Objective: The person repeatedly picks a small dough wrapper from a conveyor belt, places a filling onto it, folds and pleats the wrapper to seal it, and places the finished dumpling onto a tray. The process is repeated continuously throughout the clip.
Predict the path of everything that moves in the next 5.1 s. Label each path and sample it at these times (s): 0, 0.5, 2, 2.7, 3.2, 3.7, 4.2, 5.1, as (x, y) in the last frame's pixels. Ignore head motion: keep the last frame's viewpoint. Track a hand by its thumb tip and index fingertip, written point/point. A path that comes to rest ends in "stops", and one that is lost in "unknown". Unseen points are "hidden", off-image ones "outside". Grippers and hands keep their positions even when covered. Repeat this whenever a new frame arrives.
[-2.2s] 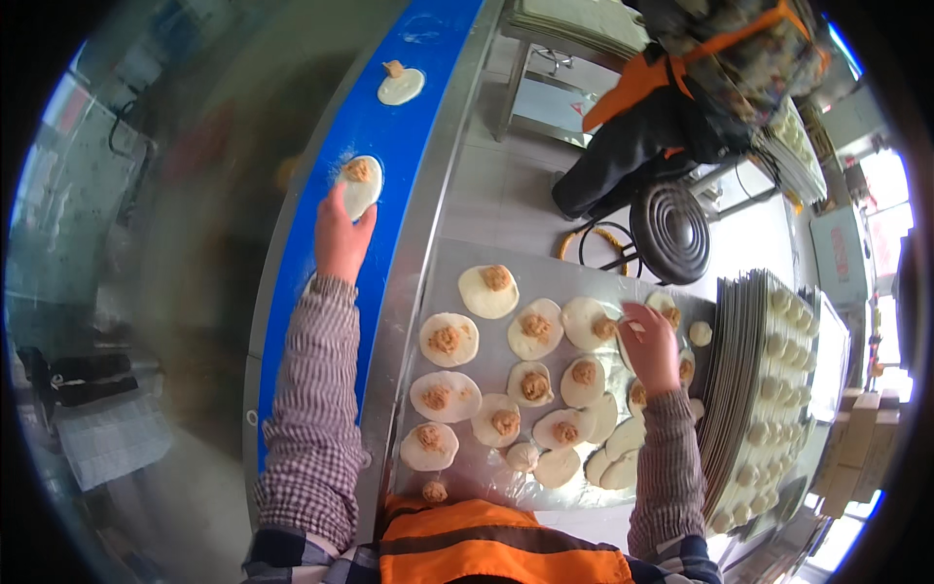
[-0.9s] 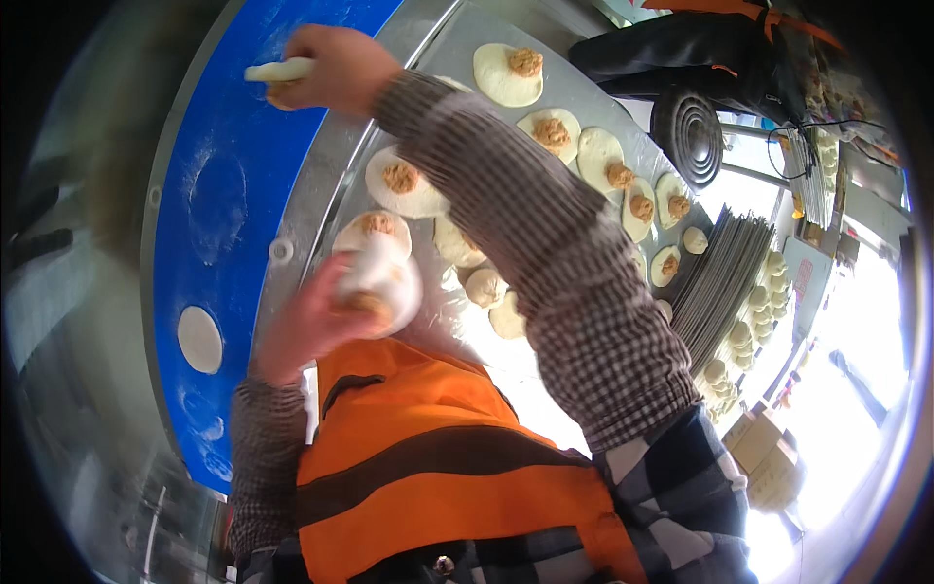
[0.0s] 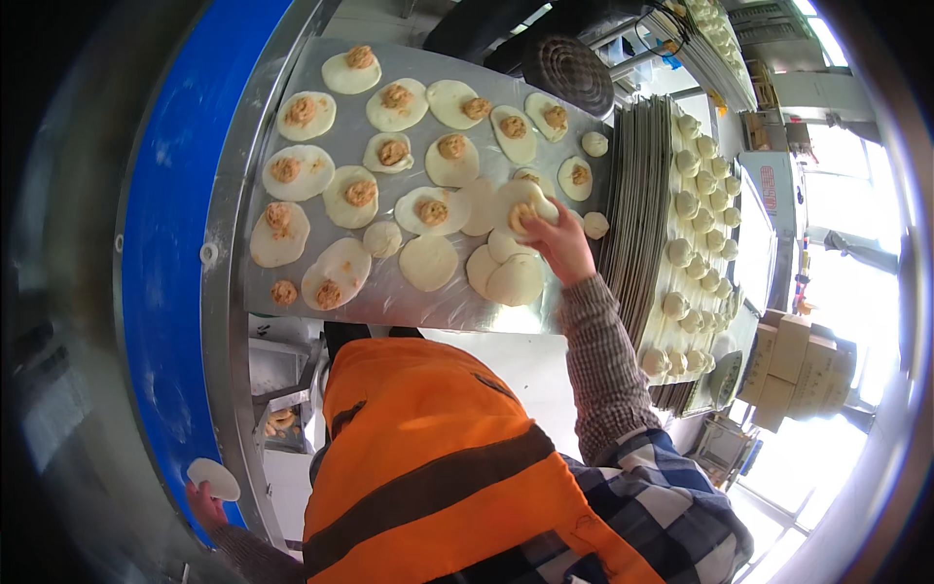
round dough wrapper with filling: (524, 210) (494, 173) stops
plain dough wrapper: (213, 479) (424, 272) (402, 290) stops
dumpling dough with filling: hidden outside (143, 229) (470, 305) (414, 267) (379, 238) (359, 224) (313, 200)
left hand: (201, 478)/(195, 469) (423, 281)/(423, 277) (161, 226)/(154, 213) (447, 272)/(449, 241) (411, 266)/(419, 231) (389, 236)/(396, 213) (361, 210)/(391, 202) (336, 216)/(354, 188)
right hand: (527, 214)/(530, 196) (500, 178)/(516, 155) (444, 259)/(446, 242) (495, 243)/(484, 241) (436, 252)/(439, 237) (399, 228)/(399, 210) (397, 209)/(402, 201) (350, 208)/(355, 191)

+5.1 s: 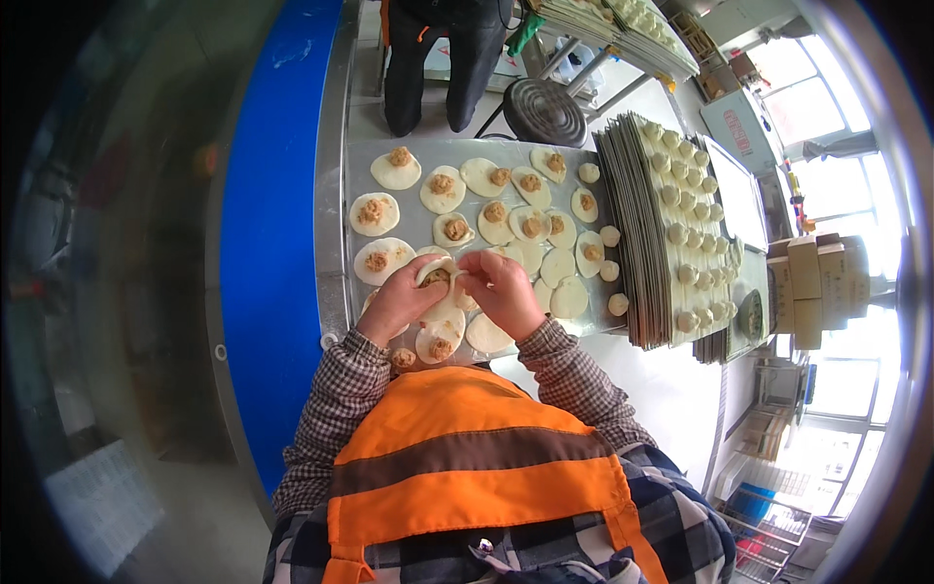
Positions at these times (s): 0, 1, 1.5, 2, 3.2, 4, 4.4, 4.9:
dumpling dough with filling: (439, 279) (480, 288) (463, 279) (456, 284) (444, 279) (427, 282) (423, 281) (418, 289)
left hand: (449, 286)/(449, 264) (488, 294)/(483, 274) (466, 273)/(474, 259) (459, 277)/(463, 263) (427, 251)/(443, 267) (423, 257)/(438, 267) (423, 257)/(432, 265) (409, 252)/(424, 271)
right hand: (461, 278)/(460, 266) (499, 288)/(495, 281) (481, 277)/(480, 273) (470, 284)/(471, 275) (462, 282)/(464, 272) (444, 289)/(443, 279) (433, 293)/(433, 285) (421, 297)/(415, 278)

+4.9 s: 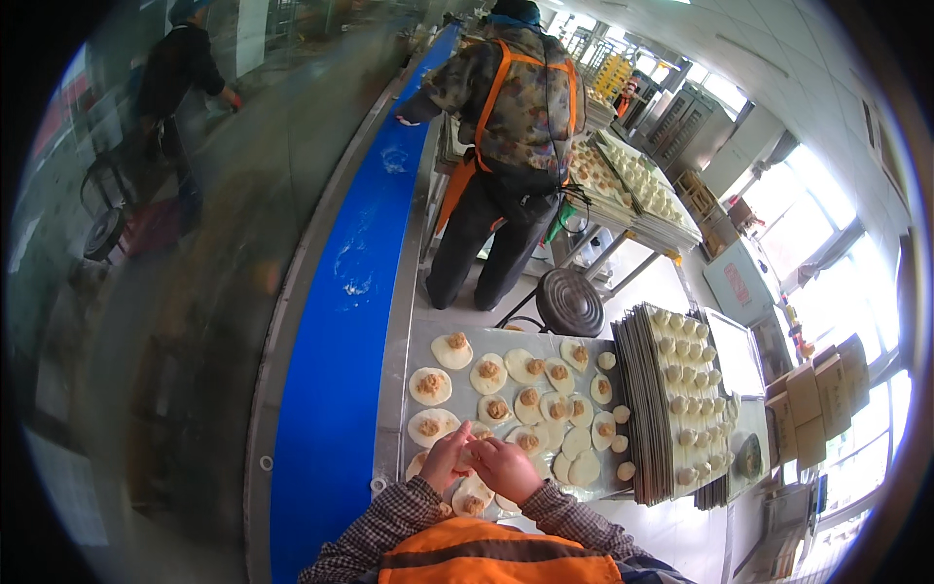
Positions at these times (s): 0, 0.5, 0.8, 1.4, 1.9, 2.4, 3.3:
dumpling dough with filling: (468, 454) (474, 451) (463, 456) (474, 459) (492, 451) (674, 469) (691, 456)
left hand: (463, 424)/(473, 440) (465, 422)/(482, 434) (461, 424)/(473, 439) (473, 436)/(481, 444) (476, 416)/(493, 421) (585, 436)/(586, 447) (571, 491)/(564, 492)
right hand: (473, 461)/(470, 445) (483, 463)/(482, 450) (469, 456)/(472, 449) (478, 464)/(477, 453) (487, 475)/(497, 427) (664, 473)/(683, 458) (685, 469)/(692, 446)

